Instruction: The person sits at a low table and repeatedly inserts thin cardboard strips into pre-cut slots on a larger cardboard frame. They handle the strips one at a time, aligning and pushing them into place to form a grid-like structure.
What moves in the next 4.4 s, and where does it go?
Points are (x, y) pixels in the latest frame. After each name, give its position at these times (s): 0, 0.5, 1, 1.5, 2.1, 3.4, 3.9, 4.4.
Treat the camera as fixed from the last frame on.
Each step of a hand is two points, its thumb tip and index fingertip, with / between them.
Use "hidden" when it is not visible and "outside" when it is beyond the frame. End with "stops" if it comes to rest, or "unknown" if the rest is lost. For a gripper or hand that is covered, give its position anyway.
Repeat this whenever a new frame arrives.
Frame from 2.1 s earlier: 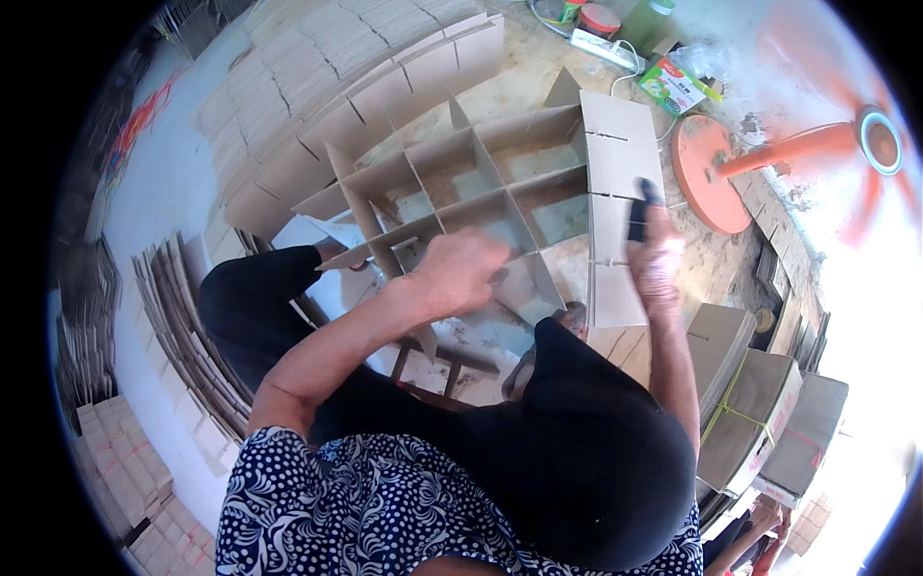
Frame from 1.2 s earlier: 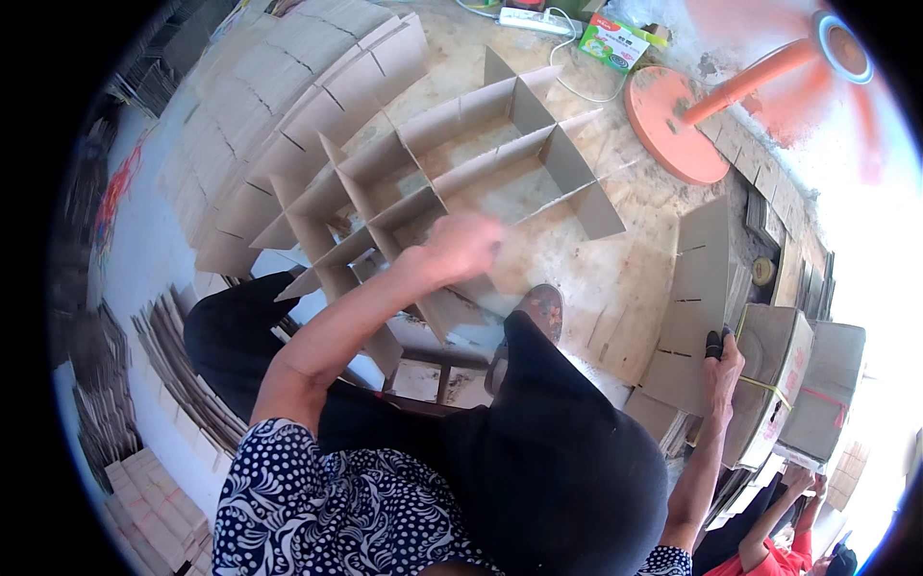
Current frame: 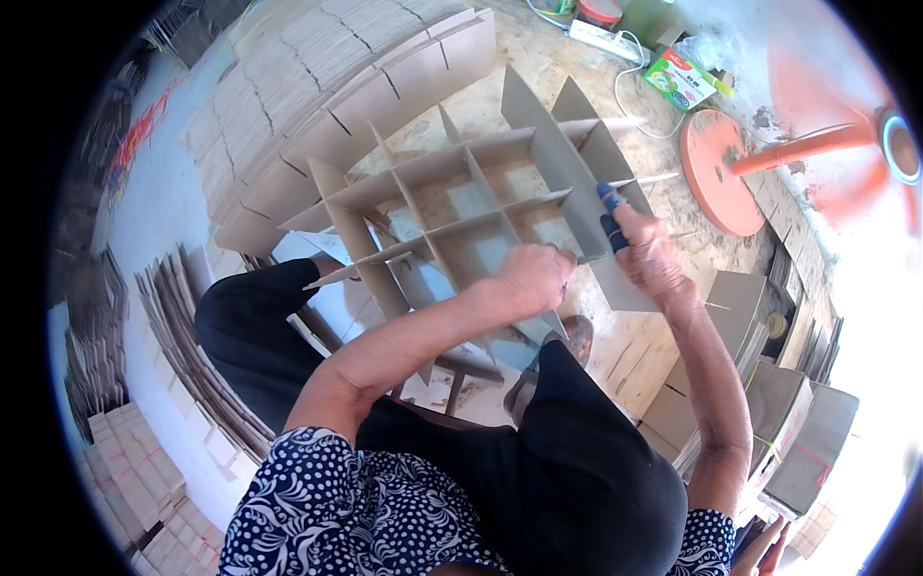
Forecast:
assembled cardboard grid: (461, 223) (510, 231) (545, 278) (201, 152) (192, 334) hidden hidden hidden
short slotted cardboard strip: hidden hidden (729, 335) (745, 349) (750, 306) (540, 48) (557, 103) (556, 117)
long slotted cardboard strip: hidden hidden hidden hidden hidden (408, 127) (459, 169) (459, 169)
left hand: (556, 285)/(559, 274) (429, 382)/(456, 350) (454, 278)/(469, 272) (153, 252)/(133, 221) (205, 271)/(194, 261) (463, 111)/(473, 103) (509, 125)/(511, 103) (392, 74)/(385, 63)
right hand: (627, 243)/(603, 199) (563, 193)/(568, 166) (685, 396)/(704, 382) (713, 428)/(724, 417) (730, 360)/(744, 348) (567, 124)/(579, 59) (592, 171)/(593, 142) (579, 147)/(581, 109)

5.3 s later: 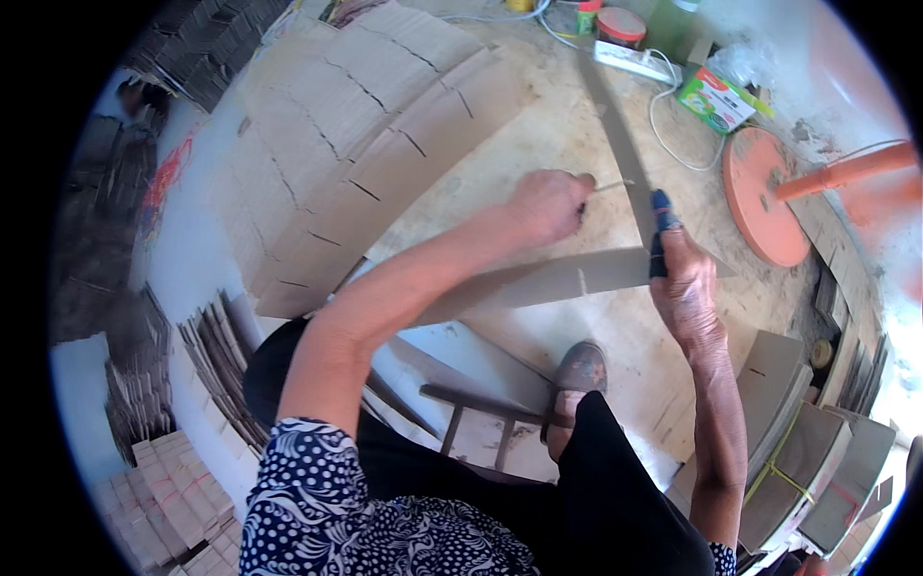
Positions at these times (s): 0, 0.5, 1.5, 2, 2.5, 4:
short slotted cardboard strip: (626, 158) (610, 203) (635, 192) (626, 194) (654, 208) (652, 225)
long slotted cardboard strip: (526, 284) (485, 306) (538, 326) (529, 350) (533, 356) (554, 354)
long slotted cardboard strip: (476, 230) (479, 271) (512, 288) (514, 286) (528, 283) (539, 317)
long slotted cardboard strip: (382, 187) (406, 155) (466, 199) (481, 177) (503, 190) (530, 198)
left hand: (576, 206)/(576, 200) (404, 121)/(392, 95) (492, 180)/(503, 175) (508, 164)/(514, 163) (520, 178)/(532, 178) (572, 162)/(586, 162)
right hand: (666, 259)/(659, 198) (634, 255)/(632, 192) (673, 254)/(667, 182) (665, 260)/(648, 197) (689, 272)/(685, 201) (677, 269)/(668, 204)

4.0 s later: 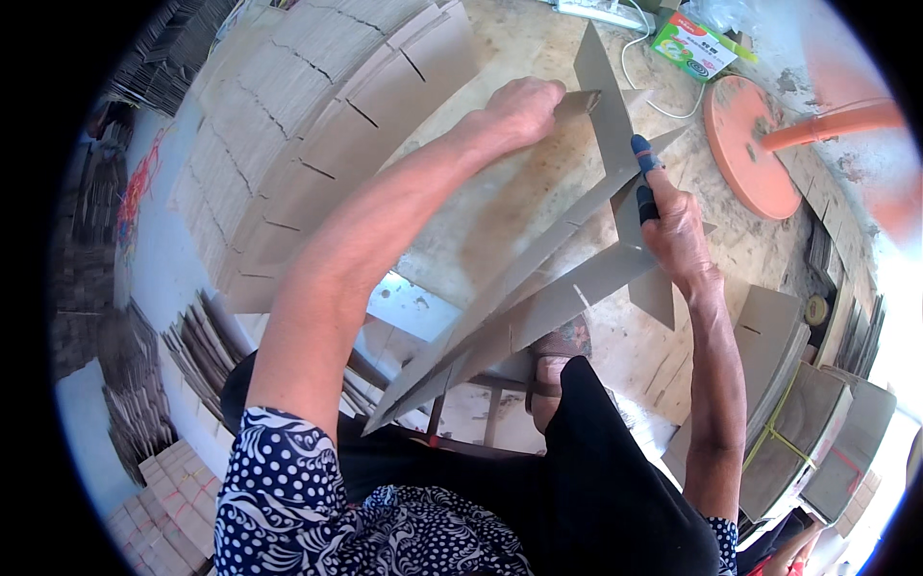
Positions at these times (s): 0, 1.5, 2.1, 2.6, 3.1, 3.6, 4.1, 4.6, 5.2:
short slotted cardboard strip: (620, 166) (679, 146) stops
long slotted cardboard strip: (526, 320) (582, 290) (533, 321) (533, 321) (498, 326) (503, 327) (493, 336) (583, 270) (583, 270)
long slotted cardboard strip: (505, 281) (556, 201) (517, 250) (524, 237) stops
long slotted cardboard strip: (483, 151) (416, 266) (416, 266) (458, 153) (366, 235) (366, 235) (366, 235) (366, 235) (482, 145)
short slotted cardboard strip: (764, 338) (767, 397) (661, 286) (593, 253) (456, 350) (458, 369) (447, 353) (441, 309) (437, 266)
left hand: (532, 111)/(548, 110) (447, 369)/(453, 351) (425, 308)/(415, 281) (357, 200)/(361, 189) (448, 373)/(453, 358) (445, 383)/(445, 376) (448, 391)/(452, 387) (440, 385)/(430, 363) (353, 228)/(358, 218)
right hand: (657, 219)/(642, 148) (731, 443)/(743, 439) (687, 351)/(696, 323) (657, 324)/(694, 265) (593, 362)/(579, 312) (575, 377)/(555, 322) (562, 393)/(543, 348) (548, 380)/(525, 325) (529, 371)/(513, 311)

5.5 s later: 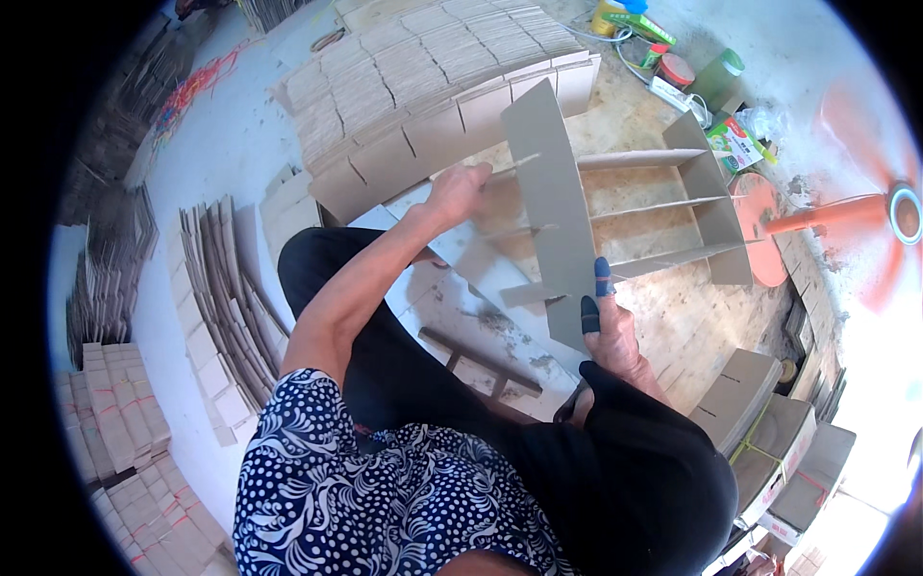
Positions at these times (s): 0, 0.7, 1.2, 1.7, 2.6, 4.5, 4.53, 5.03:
long slotted cardboard strip: (627, 268) (627, 268) (627, 268) (624, 274) (570, 272) (598, 286) stops
long slotted cardboard strip: (591, 160) (585, 157) (518, 177) stops
short slotted cardboard strip: (555, 216) (533, 226) (472, 230) stops
short slotted cardboard strip: hidden hidden (744, 400) (747, 392) (676, 231) (533, 224) stops
short slotted cardboard strip: hidden hidden hidden hidden hidden (680, 235) (692, 236) (716, 219)
left hand: (472, 186)/(479, 181) (477, 181)/(479, 173) (495, 173)/(505, 157) (541, 297)/(546, 292) (524, 306)/(525, 302) (571, 305)/(572, 290) (570, 306)/(572, 291) (575, 297)/(576, 291)
right hand: (587, 330)/(602, 264) (569, 298)/(560, 252) (703, 368)/(730, 342) (720, 445)/(732, 444) (718, 279)/(724, 253) (728, 269)/(727, 266) (736, 270)/(734, 267) (750, 269)/(755, 256)

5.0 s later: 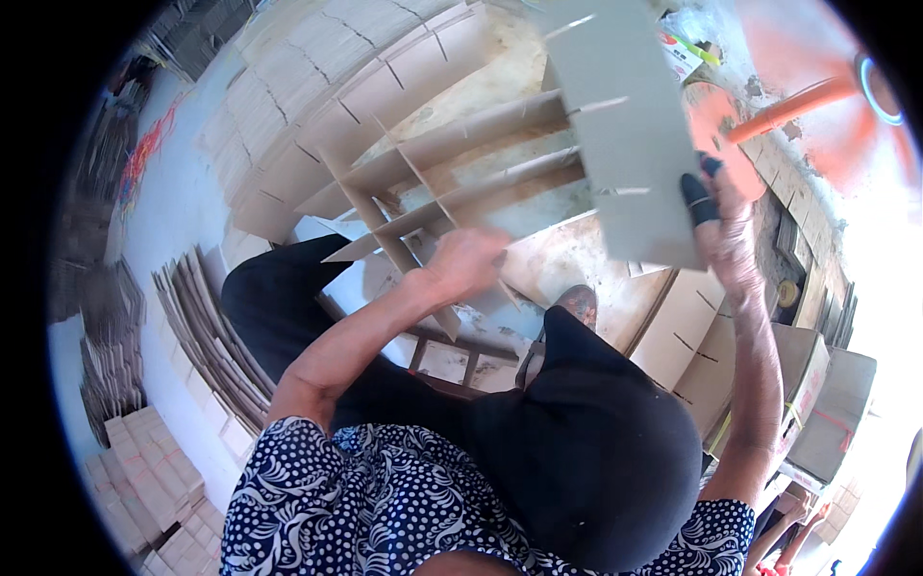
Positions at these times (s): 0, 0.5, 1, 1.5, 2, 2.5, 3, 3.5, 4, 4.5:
long slotted cardboard strip: (534, 235) (534, 238) (530, 241) (522, 241) (541, 240) (571, 233) (574, 223) (575, 232) (579, 233) (571, 233)
short slotted cardboard strip: (627, 130) (527, 146) (503, 157) (512, 178) (501, 181) stops
short slotted cardboard strip: hidden (574, 124) (574, 124) (574, 124) (631, 143) (713, 223) (777, 320) (641, 126) (611, 108) (567, 148)
left hand: (492, 259)/(493, 253) (500, 261)/(504, 250) (495, 265)/(499, 254) (488, 263)/(494, 252) (497, 258)/(501, 245) (557, 246)/(572, 230) (555, 242)/(554, 236) stops
right hand: (689, 180)/(694, 162) (625, 219)/(591, 148) (584, 226)/(554, 176) (561, 224)/(541, 189) (684, 193)/(696, 176) (708, 260)/(712, 249) (752, 360)/(766, 347) (675, 205)/(668, 174) (668, 178)/(652, 134) (606, 215)/(594, 198)

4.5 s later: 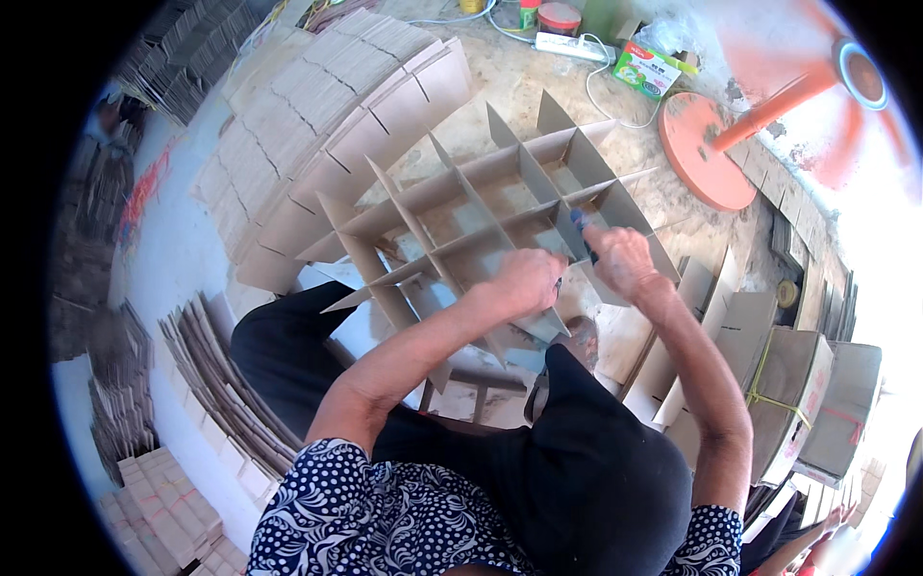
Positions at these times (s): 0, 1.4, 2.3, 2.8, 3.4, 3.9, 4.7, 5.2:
short slotted cardboard strip: hidden hidden (726, 338) (740, 258) (477, 47) (516, 66) (526, 116) (526, 75)
long slotted cardboard strip: hidden hidden (353, 151) (378, 121) (360, 124) (411, 154) (419, 198) (445, 195)
long slotted cardboard strip: hidden hidden hidden hidden hidden hidden (374, 133) (400, 162)
left hand: (555, 283)/(556, 273) (197, 270)/(182, 246) (312, 165)/(307, 140) (381, 88)/(370, 74) (392, 102)/(398, 95) (470, 129)/(478, 123) (382, 103)/(374, 79) (436, 135)/(439, 133)
right hand: (601, 247)/(588, 232) (689, 415)/(703, 402) (720, 428)/(715, 425) (712, 370)/(725, 357) (526, 103)/(525, 40) (557, 145)/(555, 72) (569, 137)/(567, 103) (574, 161)/(560, 89)

